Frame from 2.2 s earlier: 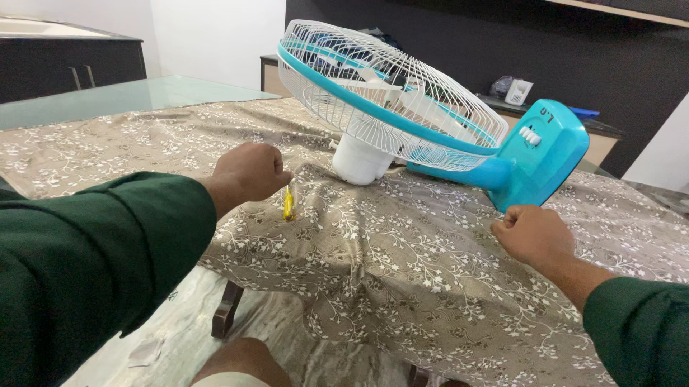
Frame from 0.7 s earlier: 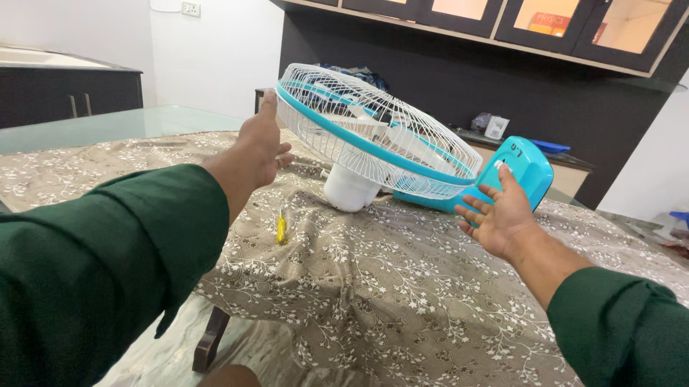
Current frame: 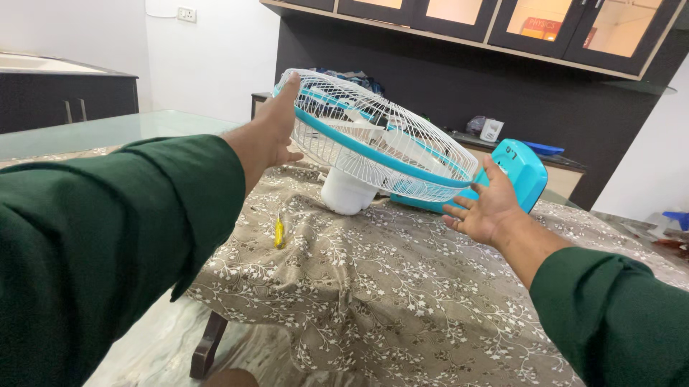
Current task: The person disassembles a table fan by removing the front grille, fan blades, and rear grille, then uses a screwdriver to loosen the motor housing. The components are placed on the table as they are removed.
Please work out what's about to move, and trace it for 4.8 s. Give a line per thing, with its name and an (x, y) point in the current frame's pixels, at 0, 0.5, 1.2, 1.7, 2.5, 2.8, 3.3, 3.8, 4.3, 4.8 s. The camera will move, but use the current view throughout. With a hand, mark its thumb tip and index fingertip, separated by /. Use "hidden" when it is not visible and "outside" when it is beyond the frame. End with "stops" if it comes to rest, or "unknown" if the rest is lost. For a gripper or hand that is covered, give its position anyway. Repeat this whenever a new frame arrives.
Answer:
white front grille with teal rim: (379, 127) (382, 125) (382, 127) (379, 133) (359, 113) (335, 95) (254, 106) (87, 99) (88, 180) (96, 180)
left hand: (295, 76)/(284, 99) (283, 86)/(295, 105) (276, 87)/(281, 86) (265, 90)/(290, 97) (225, 77)/(248, 82) (183, 80)/(201, 87) (55, 109)/(98, 128) outside outside outside
right hand: (490, 156)/(470, 183) (481, 150)/(468, 170) (483, 146)/(458, 158) (479, 144)/(453, 145) (461, 127)/(451, 128) (431, 115)/(442, 113) (345, 103)/(384, 85) (213, 165)/(258, 100) (205, 192)/(224, 182) (213, 236)/(225, 211)

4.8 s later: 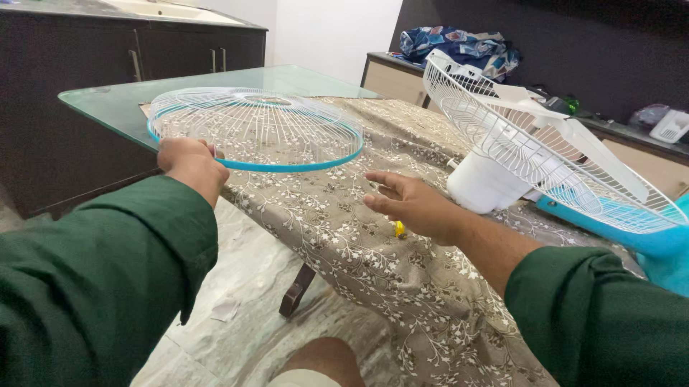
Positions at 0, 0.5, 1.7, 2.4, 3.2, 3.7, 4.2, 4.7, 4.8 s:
white front grille with teal rim: (256, 127) (272, 138) (288, 141) stops
teal table fan body with rear grille: (549, 181) (549, 181) (549, 181) (562, 184) (576, 185) (590, 186) (607, 191) stops
translucent white three-blade propeller: (534, 118) (534, 118) (534, 118) (534, 118) (534, 118) (534, 118) (534, 118) (559, 147) (559, 148)
left hand: (168, 142)/(184, 140) (174, 134)/(180, 151) (423, 72)/(419, 97) (475, 85)/(444, 98) (424, 182)/(423, 158) (440, 186)/(435, 179) (463, 144)/(450, 117) (524, 201)/(509, 150) (522, 205)/(509, 151)
right hand: (368, 201)/(370, 176) (364, 193)/(369, 169) (661, 240)/(626, 243) (653, 200)/(612, 213) (588, 268)/(605, 244) (601, 266)/(624, 252) (637, 214)/(688, 200) (586, 170)/(602, 154) (579, 161)/(599, 146)

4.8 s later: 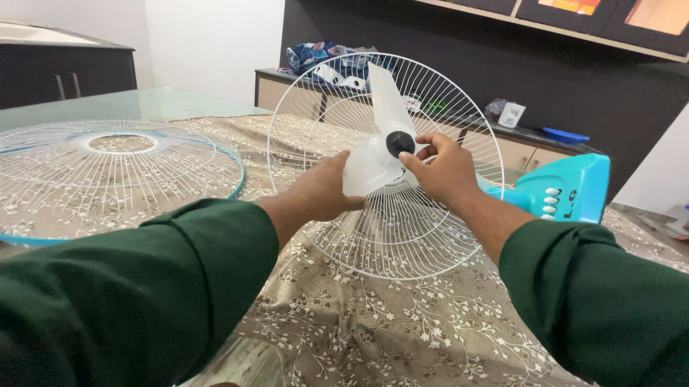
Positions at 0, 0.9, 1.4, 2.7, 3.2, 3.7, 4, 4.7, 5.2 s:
translucent white three-blade propeller: (394, 147) (385, 148) (382, 147) (380, 151) (381, 150) (386, 149) stops
left hand: (365, 205)/(349, 156) (364, 222)/(344, 160) (376, 239)/(346, 168) (348, 228)/(334, 180) (350, 229)/(336, 182) (364, 186)/(346, 167) (356, 192)/(353, 181) stops
right hand: (403, 158)/(419, 143) (392, 151)/(406, 135) (386, 148)/(410, 141) (408, 172)/(409, 152) (402, 165)/(417, 125) (400, 158)/(404, 129) (405, 159)/(414, 122) (393, 159)/(391, 126) (391, 154)/(396, 116)

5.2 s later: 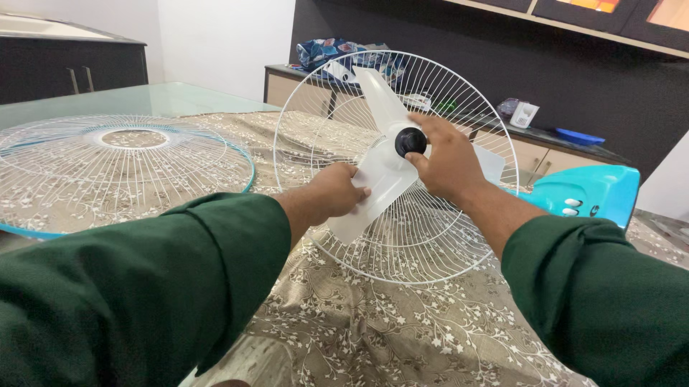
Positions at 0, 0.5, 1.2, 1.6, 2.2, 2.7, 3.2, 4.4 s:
translucent white three-blade propeller: (405, 145) (406, 144) (401, 147) (405, 138) (404, 116) (360, 103) (240, 72) (126, 137)
black round blade cap: (411, 143) (455, 148) (460, 223) (452, 220) (425, 208) (390, 180) (329, 188) (290, 201)
left hand: (369, 193)/(363, 183) (375, 182)/(371, 186) (411, 142)/(389, 154) (410, 134)/(391, 149) (404, 117)/(394, 127) (353, 159)/(350, 163) (223, 145)/(242, 165) (163, 193)/(128, 178)
right hand: (404, 154)/(409, 115) (463, 139)/(453, 146) (465, 207)/(451, 215) (456, 205)/(441, 213) (428, 183)/(406, 195) (371, 172)/(373, 164) (340, 161)/(323, 177) (294, 199)/(291, 192)

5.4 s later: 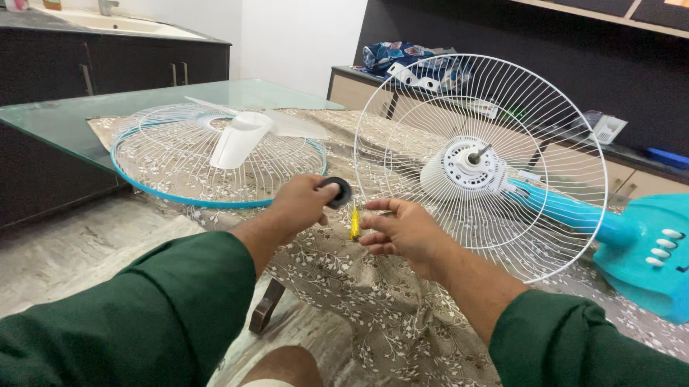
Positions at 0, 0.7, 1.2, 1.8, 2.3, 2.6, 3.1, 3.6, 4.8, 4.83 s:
black round blade cap: (335, 192) (304, 194) stops
left hand: (337, 189)/(338, 191) (316, 190)/(302, 167) (420, 187)/(415, 170) (366, 153)/(364, 159) (365, 153)/(368, 166) (362, 164)/(367, 180) (366, 172)/(377, 162) (370, 184)/(378, 165) stops
right hand: (366, 217)/(366, 210) (361, 238)/(360, 233) (462, 230)/(470, 222) (537, 244)/(523, 242) (556, 247)/(538, 246) (551, 251)/(544, 256) (496, 218)/(523, 205) (457, 175)/(488, 171) stops

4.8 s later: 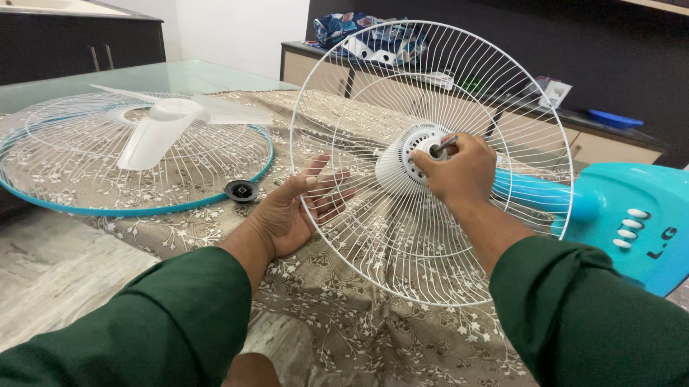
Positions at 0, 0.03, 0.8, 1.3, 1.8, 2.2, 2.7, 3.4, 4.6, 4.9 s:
left hand: (317, 180)/(327, 155) (317, 180)/(327, 155) (297, 132)/(276, 119) (411, 203)/(406, 134) (411, 213)/(431, 178) (397, 164)/(394, 145) (310, 165)/(327, 159) (326, 189)/(335, 169) stops
right hand: (413, 157)/(443, 153) (414, 160)/(441, 149) (426, 220)/(463, 178) (413, 243)/(464, 181) (414, 241)/(464, 183) (413, 238)/(464, 180) (426, 195)/(452, 178) (452, 170)/(442, 147) (455, 163)/(440, 142) (430, 169)/(451, 157)

